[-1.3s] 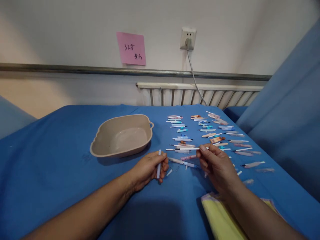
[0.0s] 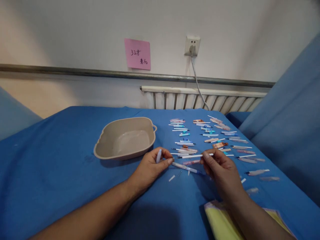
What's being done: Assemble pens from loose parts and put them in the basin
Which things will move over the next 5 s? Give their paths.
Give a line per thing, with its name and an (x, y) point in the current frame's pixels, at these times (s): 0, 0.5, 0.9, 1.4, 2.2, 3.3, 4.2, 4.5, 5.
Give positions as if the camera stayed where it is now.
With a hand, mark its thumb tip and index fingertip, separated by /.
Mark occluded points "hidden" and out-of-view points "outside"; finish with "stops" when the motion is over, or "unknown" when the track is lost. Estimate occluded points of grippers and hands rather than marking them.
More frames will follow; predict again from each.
pale lavender pen barrel: (159, 157) (159, 157) (159, 160) (156, 161) (156, 160) (156, 150) (159, 151) (158, 151) (168, 170)
white pen refill: (194, 156) (194, 157) (190, 161) (182, 167) (182, 167) (184, 163) (185, 162) (185, 162) (187, 160)
left hand: (173, 160)/(171, 159) (174, 162)/(171, 161) (175, 164)/(173, 162) (174, 164)/(170, 158) (174, 163)/(170, 157) (154, 141)/(162, 146) (158, 144)/(162, 148) (158, 144)/(162, 148) (176, 178)/(174, 175)
right hand: (203, 153)/(203, 160) (202, 154)/(202, 160) (197, 159)/(198, 165) (188, 170)/(190, 177) (187, 170)/(190, 182) (190, 166)/(191, 177) (191, 166)/(192, 176) (190, 166)/(191, 175) (193, 164)/(193, 173)

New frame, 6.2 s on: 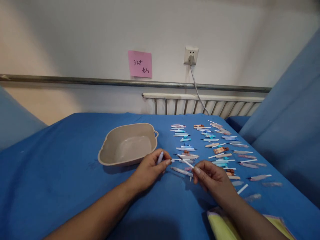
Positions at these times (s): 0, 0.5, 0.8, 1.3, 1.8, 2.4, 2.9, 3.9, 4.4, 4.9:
pale lavender pen barrel: (160, 158) (158, 156) (158, 157) (158, 156) (160, 159) (163, 164) (163, 165) (165, 168) (164, 167) (163, 165)
white pen refill: (189, 165) (187, 167) (187, 168) (187, 168) (188, 170) (186, 180) stops
short white plastic tube: (173, 161) (171, 159) (172, 160) (171, 159) (173, 163) (175, 170) (174, 170) (174, 170) (172, 167) (170, 165)
left hand: (172, 161)/(170, 163) (170, 158)/(169, 159) (171, 161)/(170, 161) (170, 160)/(169, 161) (173, 163)/(172, 165) (176, 169)/(173, 172) (179, 172)/(174, 173) (182, 175)/(178, 178) (180, 171)/(178, 176) (176, 165)/(175, 173)
right hand: (195, 168)/(196, 177) (192, 170)/(194, 181) (192, 171)/(194, 180) (192, 171)/(193, 180) (191, 175)/(187, 178) (189, 187)/(179, 175) (190, 188)/(179, 179) (187, 186)/(185, 182) (188, 185)/(183, 177) (190, 186)/(181, 177)

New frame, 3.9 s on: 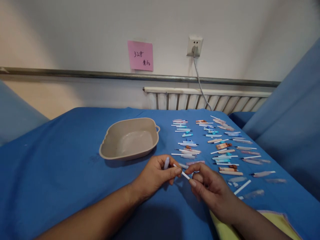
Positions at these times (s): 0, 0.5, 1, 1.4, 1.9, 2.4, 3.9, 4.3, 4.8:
pale lavender pen barrel: (166, 163) (165, 162) (164, 159) (163, 156) (167, 164) (170, 168) (169, 161) (171, 163) (171, 158)
white pen refill: (186, 176) (187, 174) (187, 175) (192, 170) (189, 173) (191, 171) (189, 172) (192, 171) (190, 172)
short white plastic tube: (175, 165) (174, 162) (171, 159) (170, 155) hidden hidden hidden hidden hidden
left hand: (183, 171)/(179, 173) (182, 166)/(180, 171) (177, 160)/(176, 168) (177, 157)/(176, 158) (178, 165)/(184, 162) (179, 171)/(180, 176) (182, 172)/(181, 166) (169, 149)/(177, 156) (168, 149)/(172, 157)
right hand: (189, 181)/(186, 177) (189, 180)/(185, 172) (191, 181)/(183, 172) (196, 174)/(188, 165) (193, 178)/(185, 171) (194, 174)/(186, 167) (193, 180)/(181, 169) (196, 177)/(185, 167) (195, 179)/(184, 170)

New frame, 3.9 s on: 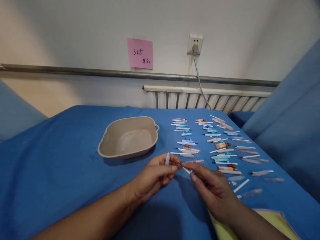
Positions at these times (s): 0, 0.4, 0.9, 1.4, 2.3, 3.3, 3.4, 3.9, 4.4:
pale lavender pen barrel: (167, 159) (170, 161) (170, 157) (179, 170) hidden hidden hidden hidden hidden
short white plastic tube: hidden hidden hidden hidden (200, 194) (172, 152) (173, 153) (179, 159) (181, 163)
left hand: (181, 171)/(179, 165) (168, 148)/(176, 155) (167, 147)/(171, 156) (182, 166)/(181, 170) (206, 200)/(206, 203) (171, 156)/(172, 159) (172, 157)/(173, 160) (178, 162)/(179, 166) (180, 167)/(179, 170)
right hand: (192, 179)/(180, 167) (195, 176)/(184, 166) (193, 178)/(183, 169) (188, 177)/(186, 171) (197, 165)/(182, 170) (175, 166)/(174, 168) (176, 165)/(174, 168) (187, 153)/(188, 158) (186, 157)/(186, 163)

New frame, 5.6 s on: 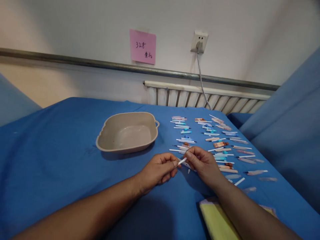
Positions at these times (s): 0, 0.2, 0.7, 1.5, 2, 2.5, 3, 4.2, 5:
short white plastic tube: (182, 161) (182, 161) (181, 160) (181, 159) (183, 160) (182, 161) (182, 160) (182, 163) (178, 156)
right hand: (186, 152)/(186, 160) (185, 153)/(188, 161) (190, 147)/(187, 151) (191, 154)/(188, 157) (192, 158)/(188, 163) (192, 159)/(187, 163) (191, 158)/(190, 162) (187, 159)/(190, 165) (185, 169)/(184, 169)

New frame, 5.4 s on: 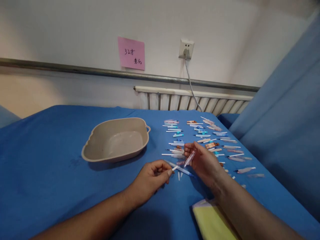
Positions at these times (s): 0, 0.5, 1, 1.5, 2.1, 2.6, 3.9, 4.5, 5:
pale lavender pen barrel: (190, 159) (197, 166) hidden hidden hidden hidden hidden hidden hidden
short white plastic tube: (174, 168) (174, 165) (173, 164) (173, 164) (175, 165) (174, 165) (181, 184) (178, 181) (106, 145)
left hand: (175, 171)/(172, 176) (174, 168)/(170, 173) (172, 167)/(169, 171) (173, 168)/(169, 173) (174, 169)/(171, 173) (171, 168)/(171, 173) (179, 187)/(178, 192) (176, 186)/(176, 190) (104, 153)/(108, 154)
right hand: (194, 140)/(188, 146) (192, 144)/(193, 158) (186, 174)/(183, 175) (179, 158)/(177, 158) (178, 159)/(180, 163) (177, 161)/(179, 164) unknown

